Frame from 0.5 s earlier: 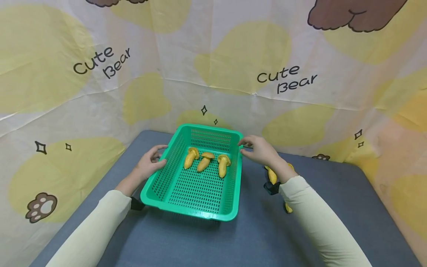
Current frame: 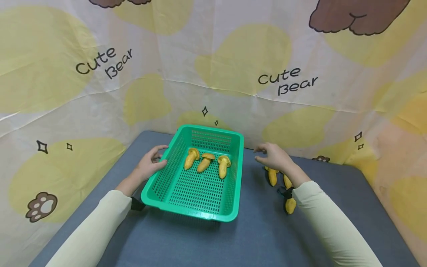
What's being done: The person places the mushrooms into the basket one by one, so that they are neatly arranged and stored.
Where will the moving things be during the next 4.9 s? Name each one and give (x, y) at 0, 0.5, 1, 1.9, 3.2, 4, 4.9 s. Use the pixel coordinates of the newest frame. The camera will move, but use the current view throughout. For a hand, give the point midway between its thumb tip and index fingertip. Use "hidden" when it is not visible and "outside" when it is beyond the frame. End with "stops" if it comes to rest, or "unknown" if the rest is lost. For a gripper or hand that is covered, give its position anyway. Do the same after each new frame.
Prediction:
yellow mushroom: (272, 177) (272, 177) (272, 176) (271, 172) (264, 161) (256, 156) (231, 155)
right hand: (251, 156) (262, 163) (263, 166) (264, 162) (260, 151) (253, 144) (227, 144)

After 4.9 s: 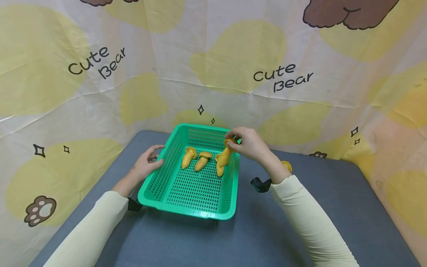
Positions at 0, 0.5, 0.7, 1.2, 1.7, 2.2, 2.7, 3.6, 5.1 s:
yellow mushroom: (226, 154) (201, 158) (192, 161) (181, 170) (179, 175) (178, 180) (178, 184) (175, 186) (179, 186)
right hand: (223, 142) (197, 145) (189, 149) (177, 158) (174, 164) (173, 168) (173, 173) (174, 175) (193, 166)

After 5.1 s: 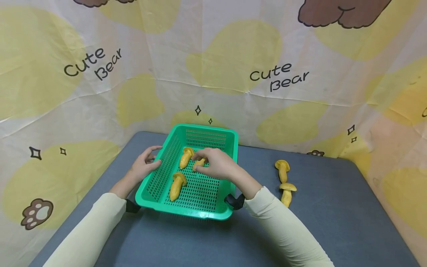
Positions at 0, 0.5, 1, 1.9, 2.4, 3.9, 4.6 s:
yellow mushroom: (287, 195) (287, 195) (287, 195) (287, 195) (287, 195) (283, 196) (278, 190)
right hand: (190, 166) (204, 167) (224, 166) (262, 171) (272, 176) (279, 187) (274, 181)

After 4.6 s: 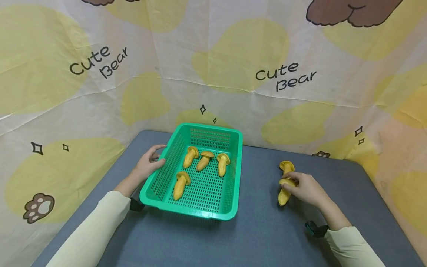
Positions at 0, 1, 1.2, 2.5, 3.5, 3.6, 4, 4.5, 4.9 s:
yellow mushroom: (285, 192) (266, 183) (261, 180) (227, 181) (204, 171) (202, 171) (199, 175) (197, 177) (197, 182)
right hand: (279, 182) (262, 172) (258, 169) (222, 169) (197, 160) (195, 160) (193, 165) (190, 168) (191, 172)

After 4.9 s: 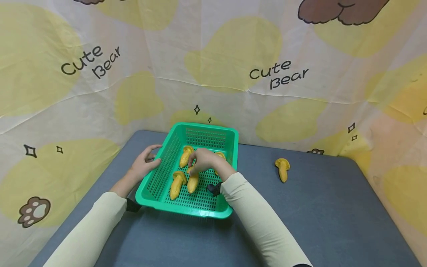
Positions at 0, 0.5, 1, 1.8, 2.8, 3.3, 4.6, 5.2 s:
right hand: (186, 172) (187, 175) (190, 177) (189, 177) (191, 159) (205, 155) (253, 153) (271, 155)

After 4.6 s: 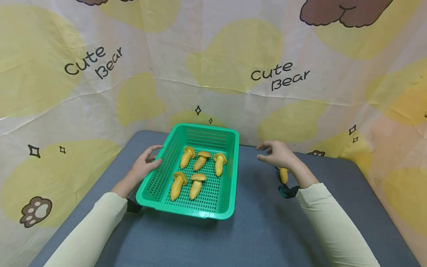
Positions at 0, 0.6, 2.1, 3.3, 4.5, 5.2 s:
yellow mushroom: (284, 174) (284, 174) (282, 172) (272, 169) (247, 164) (222, 174)
right hand: (254, 154) (272, 156) (278, 162) (272, 158) (248, 153) (222, 161)

